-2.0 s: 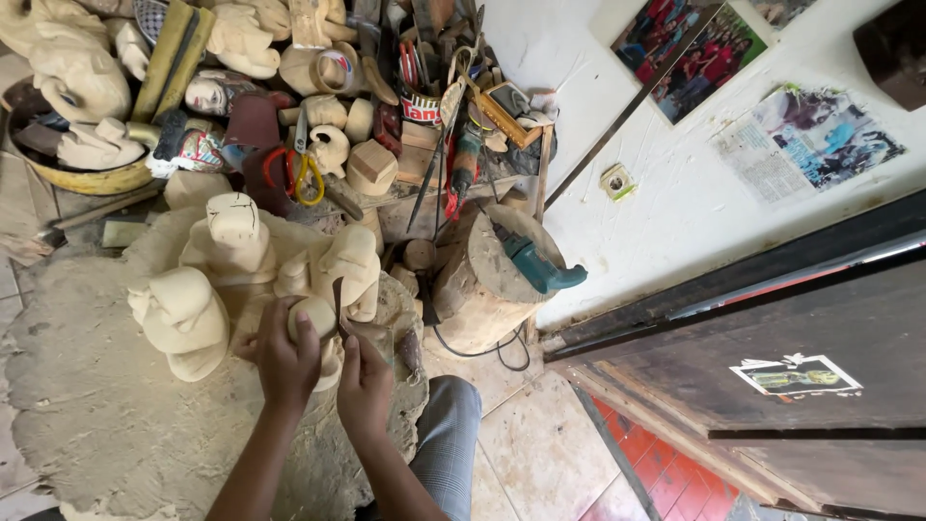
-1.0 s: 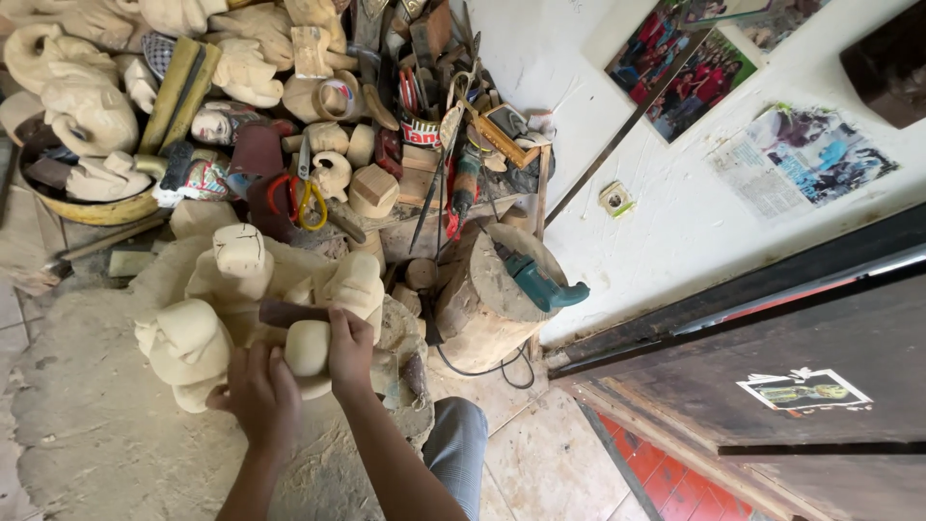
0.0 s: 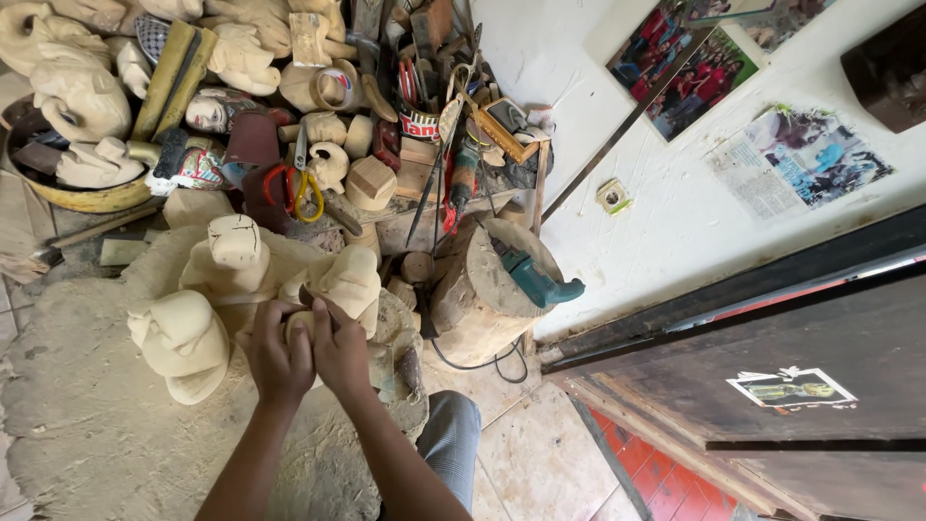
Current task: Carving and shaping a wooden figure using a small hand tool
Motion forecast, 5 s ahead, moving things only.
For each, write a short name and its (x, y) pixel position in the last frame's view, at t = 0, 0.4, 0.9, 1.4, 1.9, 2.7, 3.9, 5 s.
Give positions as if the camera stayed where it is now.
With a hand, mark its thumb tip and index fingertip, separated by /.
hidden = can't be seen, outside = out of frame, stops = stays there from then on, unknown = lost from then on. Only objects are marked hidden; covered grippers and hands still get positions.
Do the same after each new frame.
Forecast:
pale wooden figure with rounded head: (301, 333) (307, 337) (307, 339) (308, 333) (315, 349) stops
folded brown sandpaper: (318, 302) (317, 306) (330, 322) (334, 329) (341, 340) (323, 324) (333, 334) (326, 338)
left hand: (296, 321)/(301, 315) (303, 324)/(301, 316) (304, 328)/(303, 318) (305, 321)/(303, 312) (307, 337)/(309, 332) stops
right hand: (315, 303)/(305, 292) (323, 307)/(310, 306) (329, 338)/(327, 312) (333, 342)/(331, 316) (341, 363)/(346, 336) (332, 327)/(312, 338) (344, 353)/(336, 330) (336, 354)/(327, 331)

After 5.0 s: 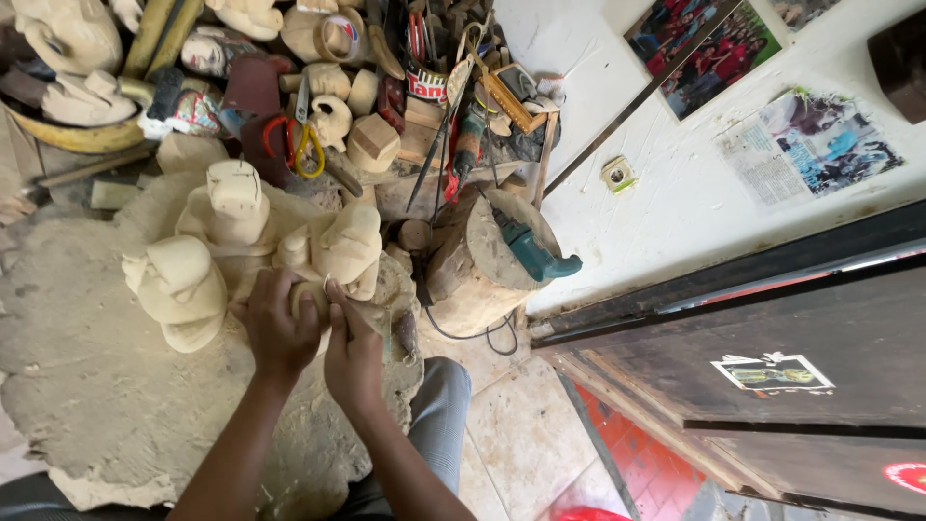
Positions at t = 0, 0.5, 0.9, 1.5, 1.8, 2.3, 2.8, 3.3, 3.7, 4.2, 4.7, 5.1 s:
pale wooden figure with rounded head: (308, 304) (304, 298) (304, 300) (310, 299) (308, 295) (308, 296) (313, 307) (313, 313) (309, 296) (299, 313) (290, 324) (274, 320)
folded brown sandpaper: (328, 291) (320, 281) (306, 264) (321, 269) (330, 287) (321, 262) (352, 314) (387, 326) (393, 324) (383, 333) (318, 303) (296, 289)
left hand: (310, 295)/(302, 289) (308, 292)/(298, 284) (306, 293)/(301, 286) (306, 291)/(301, 284) (301, 287)/(300, 282) (303, 282)/(306, 278) (325, 278)/(329, 266) (346, 316)/(346, 291) (322, 279)/(311, 270) (313, 260)/(311, 270) (267, 289)/(279, 290) (252, 293)/(264, 291)
right hand: (338, 307)/(330, 284) (325, 298)/(320, 269) (315, 262)/(305, 255) (333, 270)/(316, 260) (333, 308)/(334, 279) (322, 278)/(317, 254) (375, 313)/(356, 306) (410, 321)/(403, 316) (418, 321)/(416, 320) (405, 326)/(399, 321) (316, 321)/(314, 294) (290, 296)/(281, 278)

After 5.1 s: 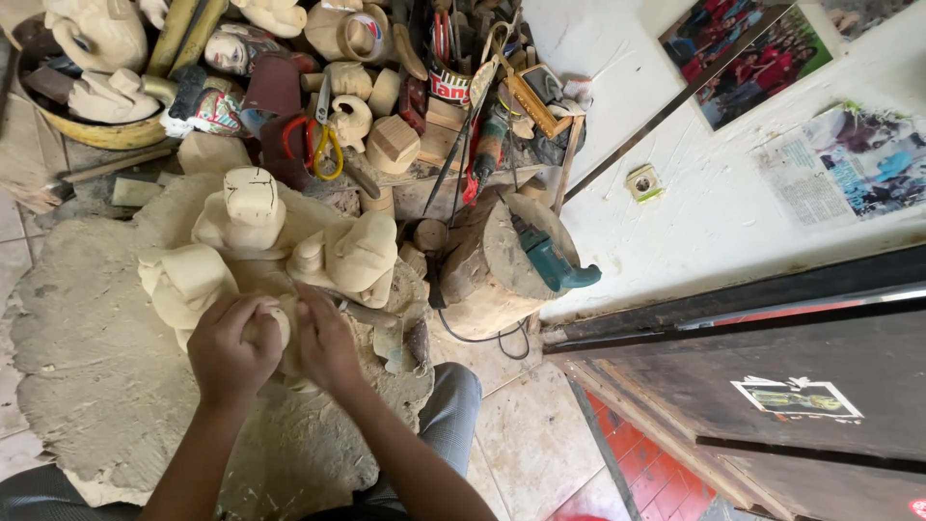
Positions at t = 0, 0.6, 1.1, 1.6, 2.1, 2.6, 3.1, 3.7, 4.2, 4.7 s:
folded brown sandpaper: (307, 301) (315, 306) (320, 314) (333, 326) (325, 326) (334, 315) (310, 301) (309, 306) (315, 321) (318, 335)
left hand: (262, 305)/(275, 303) (257, 309)/(272, 308) (254, 313)/(265, 310) (274, 311)/(282, 310) (272, 316)/(278, 313) (270, 312)/(279, 311) (256, 319)/(267, 317) (247, 326)/(259, 318) (248, 321)/(257, 313) (253, 323)/(264, 314)
right hand: (301, 309)/(293, 290) (308, 312)/(302, 290) (313, 323)/(313, 298) (330, 334)/(322, 309) (333, 346)/(332, 317) (338, 334)/(334, 310) (310, 294)/(293, 286) (305, 302)/(292, 291) (311, 342)/(308, 310) (317, 360)/(313, 326)

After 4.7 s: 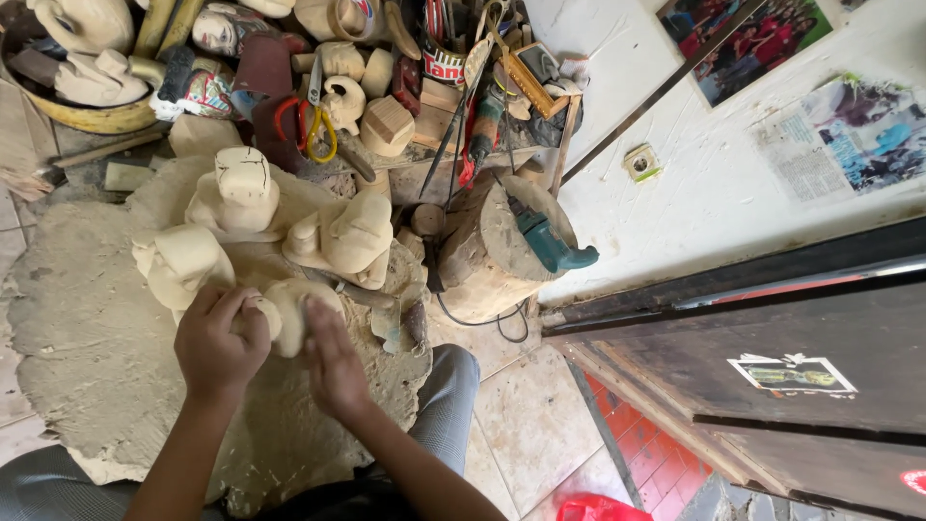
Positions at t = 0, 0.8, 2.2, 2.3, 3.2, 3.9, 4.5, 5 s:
pale wooden figure with rounded head: (287, 316) (287, 318) (290, 325) (285, 327) (249, 339) stops
folded brown sandpaper: (311, 313) (327, 302) (344, 303) (345, 317) (299, 276) (298, 276) (305, 292) (301, 286)
left hand: (245, 301)/(257, 293) (246, 299)/(254, 293) (227, 324)/(237, 316) (224, 332)/(230, 315) (288, 323)/(279, 291) (285, 325)/(272, 291) (284, 321)/(277, 293) (287, 327)/(284, 295)
right hand: (311, 338)/(307, 304) (324, 325)/(327, 292) (350, 314)/(340, 293) (349, 335)/(342, 310) (302, 285)/(288, 268) (301, 281)/(287, 267) (305, 308)/(294, 288) (298, 297)/(287, 276)

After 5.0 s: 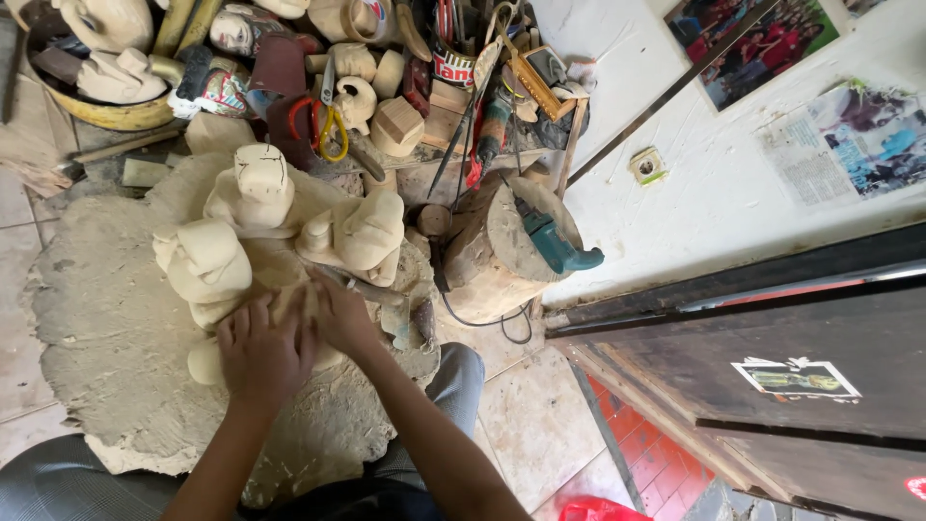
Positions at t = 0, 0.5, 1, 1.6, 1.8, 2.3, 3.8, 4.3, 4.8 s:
pale wooden figure with rounded head: (268, 340) (274, 340) (271, 333) (270, 330) (270, 330) (270, 334) (276, 331) (278, 332) (315, 314)
folded brown sandpaper: (317, 282) (347, 331) (346, 334) (342, 325) (338, 313) (333, 301) (337, 314) (322, 308) (300, 318)
left hand: (304, 323)/(301, 291) (303, 303)/(292, 278) (302, 295)/(288, 286) (301, 292)/(287, 284) (298, 292)/(288, 282) (302, 292)/(290, 284) (214, 362)/(194, 322) (233, 338)/(217, 321) (269, 316)/(267, 313)
right hand: (315, 293)/(303, 273) (357, 349)/(352, 319) (351, 360)/(348, 325) (348, 353)/(346, 323) (347, 334)/(340, 305) (342, 321)/(337, 294) (348, 332)/(337, 304) (313, 336)/(314, 296) (302, 346)/(289, 309)

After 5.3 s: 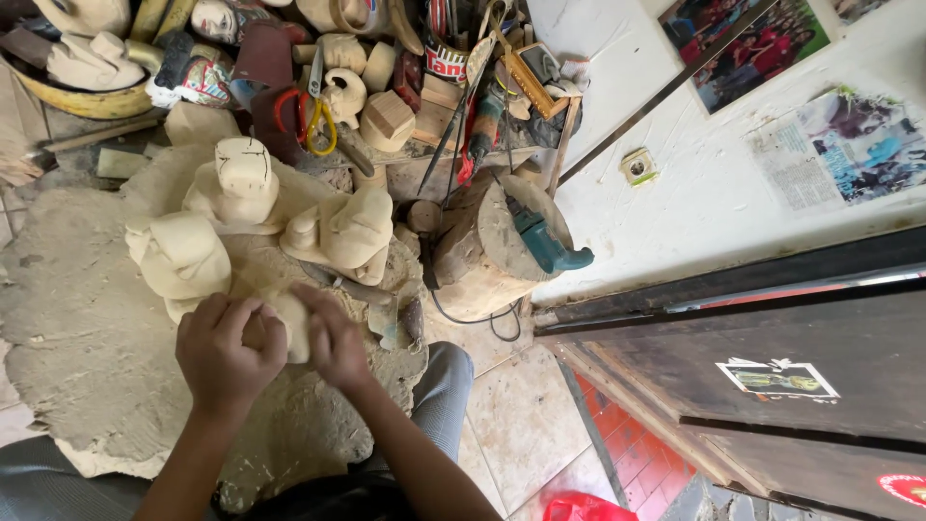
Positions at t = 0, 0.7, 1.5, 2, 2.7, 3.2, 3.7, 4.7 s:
pale wooden figure with rounded head: (287, 321) (263, 317) (269, 329) (282, 327) (286, 326) (286, 326) (268, 334) (279, 327)
folded brown sandpaper: (304, 301) (282, 297) (326, 304) (330, 296) (325, 317) (315, 308) (294, 315) (299, 305)
left hand: (261, 309)/(259, 308) (264, 312)/(258, 311) (234, 328)/(232, 322) (270, 339)/(271, 322) (261, 327)/(270, 321) (256, 314)/(266, 313) (231, 323)/(248, 318) (246, 317)/(258, 313)
right hand: (315, 315)/(294, 290) (295, 313)/(269, 290) (309, 335)/(303, 299) (324, 313)/(325, 290) (322, 346)/(318, 310) (321, 321)/(311, 291) (302, 341)/(293, 300) (297, 324)/(285, 300)

